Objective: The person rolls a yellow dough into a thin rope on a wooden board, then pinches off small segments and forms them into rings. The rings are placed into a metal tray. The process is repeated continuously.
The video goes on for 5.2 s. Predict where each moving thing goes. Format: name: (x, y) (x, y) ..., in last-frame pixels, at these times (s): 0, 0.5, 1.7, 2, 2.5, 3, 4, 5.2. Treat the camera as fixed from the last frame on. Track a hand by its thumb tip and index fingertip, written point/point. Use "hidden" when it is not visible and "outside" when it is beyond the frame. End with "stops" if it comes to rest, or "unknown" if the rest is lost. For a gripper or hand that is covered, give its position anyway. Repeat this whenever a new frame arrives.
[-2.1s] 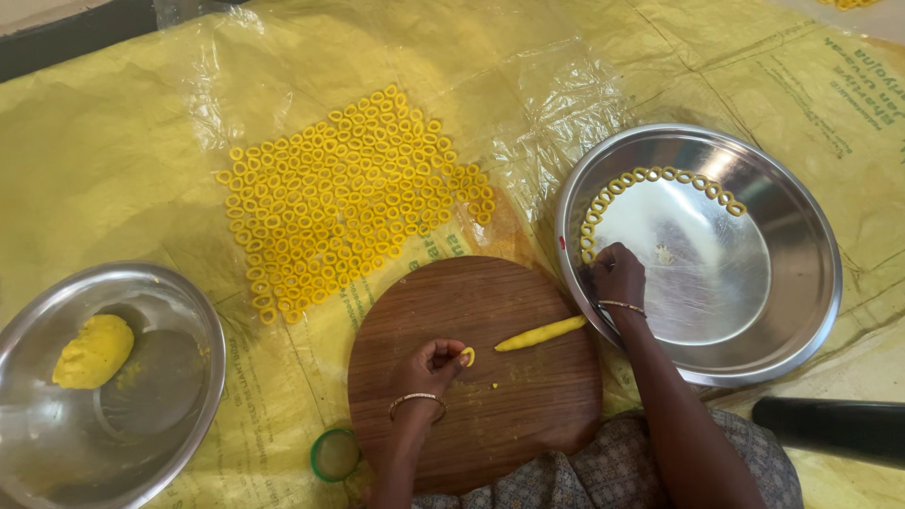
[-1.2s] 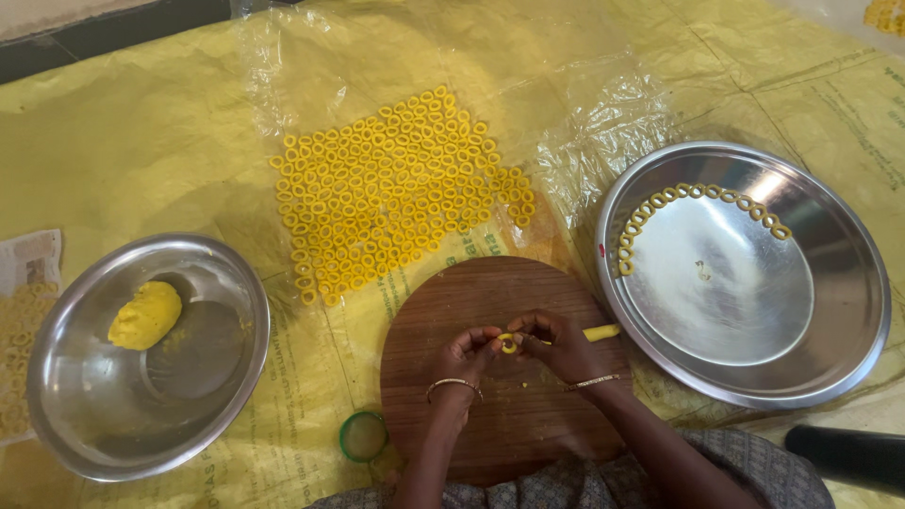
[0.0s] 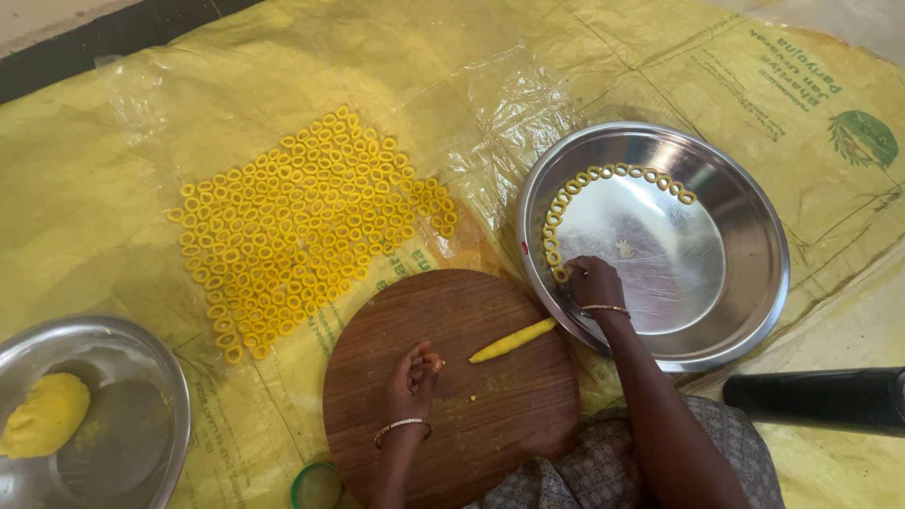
yellow dough rope: (513, 339) (513, 339) (513, 339) (505, 349) (502, 356) (489, 383) (491, 394) (497, 424)
left hand: (438, 364)/(429, 345) (441, 364)/(430, 343) (439, 368)/(431, 349) (456, 378)/(460, 370) (464, 391)/(466, 381) (434, 373)/(434, 367) (433, 395)/(426, 350) outside
right hand: (573, 269)/(566, 266) (574, 266)/(568, 264) (575, 263)/(572, 253) (528, 331)/(518, 320) (527, 349)/(516, 328) (512, 383)/(506, 361) (470, 417)/(468, 371) (532, 438)/(516, 414)

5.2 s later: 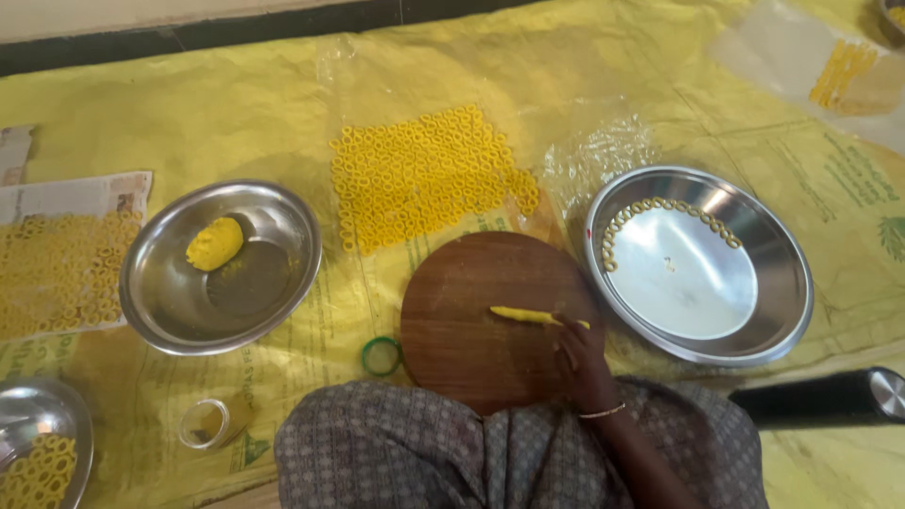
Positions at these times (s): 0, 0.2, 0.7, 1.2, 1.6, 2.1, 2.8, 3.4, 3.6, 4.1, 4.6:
yellow dough rope: (539, 317) (541, 306) (525, 307) (541, 309) (539, 300) (529, 307) (504, 315) stops
left hand: (580, 354)/(586, 322) (606, 366)/(613, 331) (569, 349)/(571, 315) (545, 417)/(516, 438) (518, 416)/(514, 407) (441, 290)/(434, 309) (434, 264)/(434, 265) (423, 260)/(424, 255) stops
right hand: (559, 347)/(551, 326) (572, 337)/(567, 317) (545, 340)/(543, 316) (552, 344)/(551, 313) (540, 342)/(540, 315) (539, 319)/(539, 299) (481, 234)/(464, 215) (459, 202)/(463, 197) stops

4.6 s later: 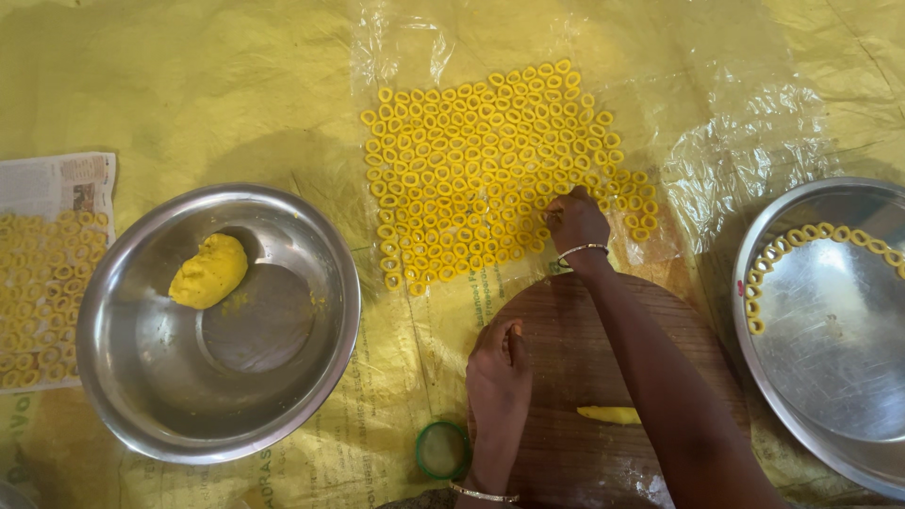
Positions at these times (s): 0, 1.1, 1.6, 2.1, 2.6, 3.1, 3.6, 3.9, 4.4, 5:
left hand: (516, 331)/(516, 323) (518, 331)/(517, 330) (535, 362)/(534, 357) (561, 411)/(557, 402) (569, 407)/(563, 399) stops
right hand: (545, 217)/(549, 214) (646, 383)/(644, 379) (644, 409)/(648, 415) (633, 408)/(638, 408) (642, 406)/(639, 401) (651, 390)/(650, 397) (646, 394)/(647, 384) (647, 395)/(647, 389) (649, 389)/(633, 388) (655, 384)/(651, 372)

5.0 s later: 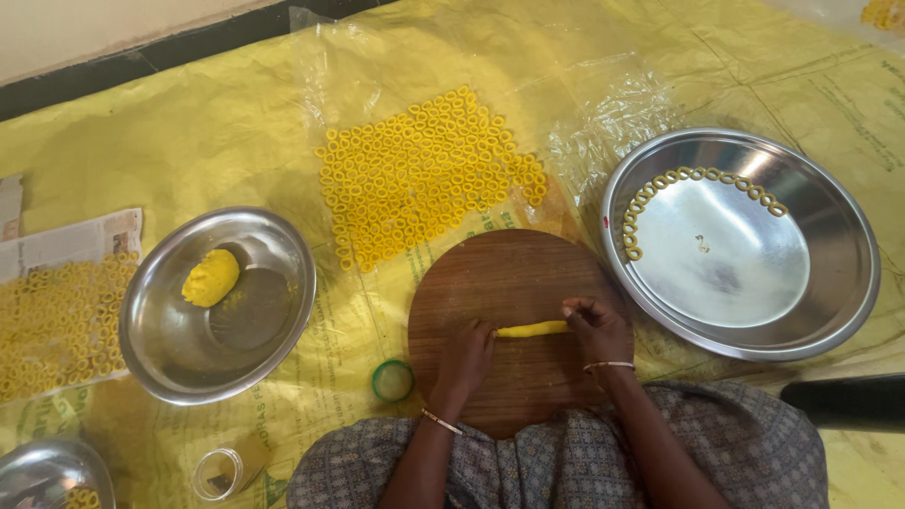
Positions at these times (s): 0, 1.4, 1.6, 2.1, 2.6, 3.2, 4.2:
right hand: (567, 309)/(565, 302) (573, 302)/(569, 317) (575, 303)/(573, 319) (568, 305)/(563, 311) (581, 300)/(568, 313) (593, 297)/(587, 328) (593, 297)/(592, 327)

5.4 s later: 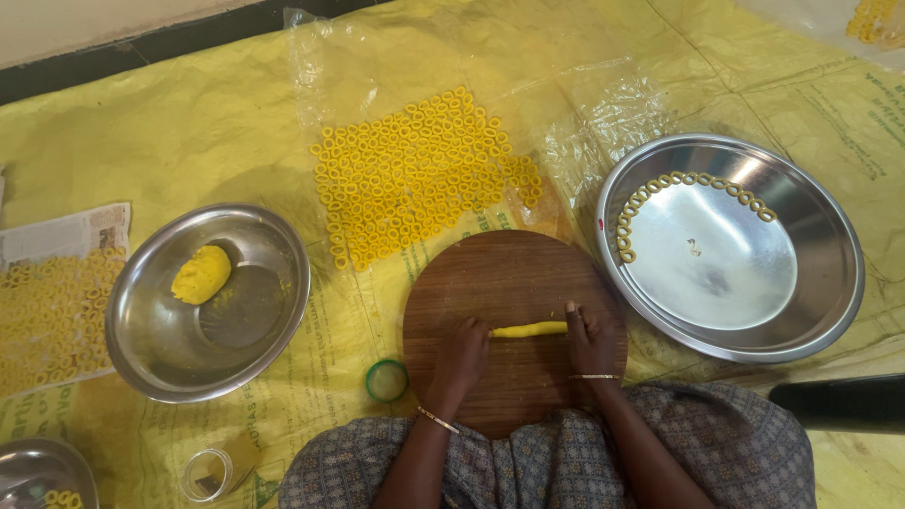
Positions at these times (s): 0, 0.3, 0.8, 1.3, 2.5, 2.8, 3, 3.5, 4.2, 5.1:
right hand: (572, 306)/(579, 338) (578, 307)/(572, 332) (555, 313)/(571, 330) (555, 314)/(556, 308) (568, 323)/(559, 301) (563, 313)/(562, 309) (558, 313)/(570, 317) (564, 311)/(559, 306) (574, 323)/(572, 333) (577, 325)/(575, 328)

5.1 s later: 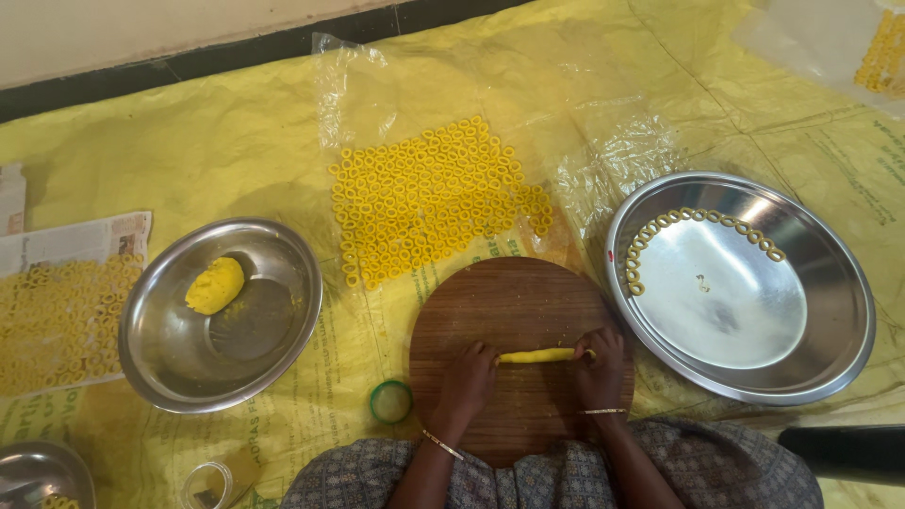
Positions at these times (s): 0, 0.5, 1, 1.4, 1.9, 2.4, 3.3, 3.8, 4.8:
yellow dough rope: (540, 355) (541, 355) (541, 354) (541, 356) (540, 358) (541, 359) (547, 303) (545, 361) (546, 369)
left hand: (497, 362)/(495, 358) (496, 363)/(496, 357) (498, 362)/(496, 356) (498, 363)/(496, 360) (497, 366)/(498, 357) (497, 367)/(498, 360) (482, 338)/(479, 334) stops
right hand: (584, 355)/(583, 359) (590, 358)/(594, 362) (588, 354)/(593, 362) (582, 358)/(586, 360) (575, 344)/(572, 337) (585, 353)/(571, 323) (514, 269)/(521, 235) (511, 383)/(510, 342) (546, 367)/(554, 327)

